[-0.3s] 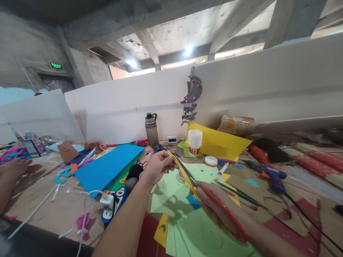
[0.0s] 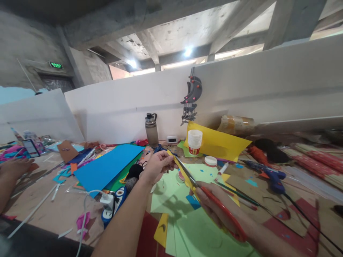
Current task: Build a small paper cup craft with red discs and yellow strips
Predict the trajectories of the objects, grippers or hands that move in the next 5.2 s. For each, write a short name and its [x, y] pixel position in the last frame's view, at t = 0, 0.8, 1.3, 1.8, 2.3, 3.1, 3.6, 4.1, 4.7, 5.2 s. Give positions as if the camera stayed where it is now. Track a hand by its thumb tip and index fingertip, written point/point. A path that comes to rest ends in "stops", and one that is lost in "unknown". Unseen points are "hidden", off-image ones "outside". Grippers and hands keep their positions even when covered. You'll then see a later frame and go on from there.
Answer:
red and yellow handled scissors: [202, 190] [200, 190] [200, 190] [199, 190] [201, 192] [200, 191] [201, 191] [201, 192] [205, 183] [211, 181]
yellow paper strip: [186, 177] [186, 178] [186, 179] [186, 182] [190, 187] [190, 187] [192, 188] [192, 189] [188, 195] [194, 177]
right hand: [193, 186]/[196, 198] [193, 188]/[198, 198] [192, 187]/[201, 201] [194, 188]/[199, 199] [194, 188]/[198, 200] [193, 189]/[197, 201] [193, 190]/[199, 202] [193, 192]/[202, 202] [203, 181]/[199, 193] [203, 174]/[207, 175]

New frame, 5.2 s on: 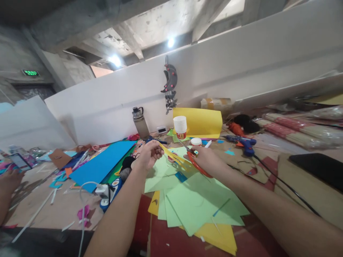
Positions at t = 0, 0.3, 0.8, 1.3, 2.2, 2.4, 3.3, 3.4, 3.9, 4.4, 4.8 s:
red and yellow handled scissors: [193, 158] [196, 159] [203, 169] stops
yellow paper strip: [177, 157] [175, 158] [173, 154] [190, 144] [197, 153] [194, 155] [192, 149] [190, 145] [190, 143] [183, 148] [182, 150]
yellow paper strip: [175, 161] [176, 163] hidden hidden [181, 150] [182, 165] [158, 150] [155, 148] [187, 185] stops
small cup craft with red disc and blue tabs: [173, 158] [173, 158] [173, 158] [173, 158] [173, 158] [173, 158] [182, 148] [181, 148] [182, 146] [173, 152] [166, 148]
left hand: [160, 143]/[159, 145] [157, 143]/[157, 144] [165, 145]/[164, 146] [173, 150]/[170, 149] [178, 156]/[174, 140] [180, 158]/[179, 142] unknown
right hand: [186, 154]/[191, 154] [198, 160]/[198, 157] [178, 155]/[172, 150] [188, 144]/[190, 147] [188, 144]/[190, 147] [185, 146]/[190, 152] [186, 146]/[194, 151] [185, 146]/[194, 152] [186, 147]/[190, 153] [181, 151]/[180, 154] [187, 152]/[187, 157]

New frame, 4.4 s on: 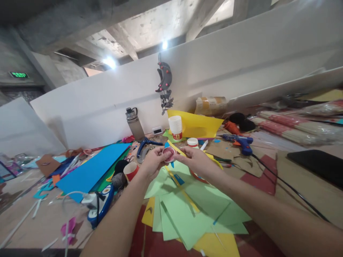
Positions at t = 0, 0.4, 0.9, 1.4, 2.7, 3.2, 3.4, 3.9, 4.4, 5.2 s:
yellow paper strip: [178, 150] [178, 152] [178, 153] [178, 153] [177, 154] [176, 157] [176, 157] [177, 156] stops
small cup craft with red disc and blue tabs: [168, 154] [161, 150] [164, 151] [162, 150] [160, 149] [163, 151] [164, 151] [167, 153] [166, 153] [167, 161]
left hand: [172, 152]/[172, 150] [163, 146]/[162, 146] [164, 147]/[165, 146] [161, 147]/[161, 146] [162, 148]/[163, 147] [165, 150]/[166, 148] [165, 150]/[167, 148] [168, 152]/[168, 151] [167, 151]/[168, 151] [169, 156]/[167, 155]
right hand: [176, 154]/[176, 156] [183, 153]/[183, 160] [183, 154]/[182, 160] [181, 156]/[182, 162] [183, 159]/[180, 163] [182, 160]/[179, 164] [178, 159]/[178, 162] [178, 158]/[179, 162] [180, 159]/[179, 163] [179, 157]/[179, 159]

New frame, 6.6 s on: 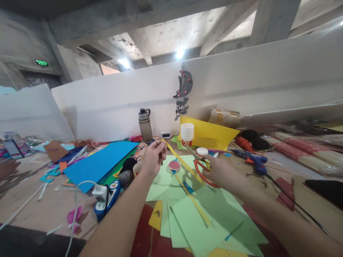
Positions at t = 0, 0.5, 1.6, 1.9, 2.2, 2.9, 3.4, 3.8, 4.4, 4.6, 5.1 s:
red and yellow handled scissors: [199, 160] [208, 150] [207, 148] [194, 164] [193, 166] [191, 168] stops
yellow paper strip: [182, 161] [189, 151] [192, 164] [169, 150] [167, 148] [168, 149] stops
left hand: [166, 142]/[165, 144] [189, 158]/[190, 156] [192, 158]/[189, 163] [162, 141]/[161, 142] [162, 142]/[161, 143] [164, 143]/[162, 144] [164, 143]/[163, 144] [164, 143]/[163, 143] [165, 143]/[165, 144] stops
right hand: [205, 169]/[201, 160] [199, 154]/[198, 154] [198, 159]/[199, 143] [190, 170]/[187, 165] [188, 172]/[187, 171] [185, 171]/[187, 174] [186, 170]/[187, 175] [186, 170]/[186, 174] [185, 170]/[187, 175] stops

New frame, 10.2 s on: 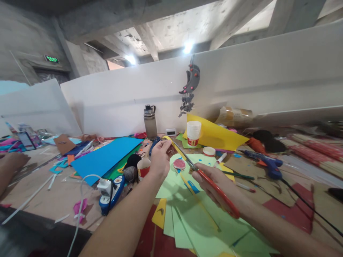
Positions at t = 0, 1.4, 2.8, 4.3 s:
yellow paper strip: [176, 148] [171, 143] stops

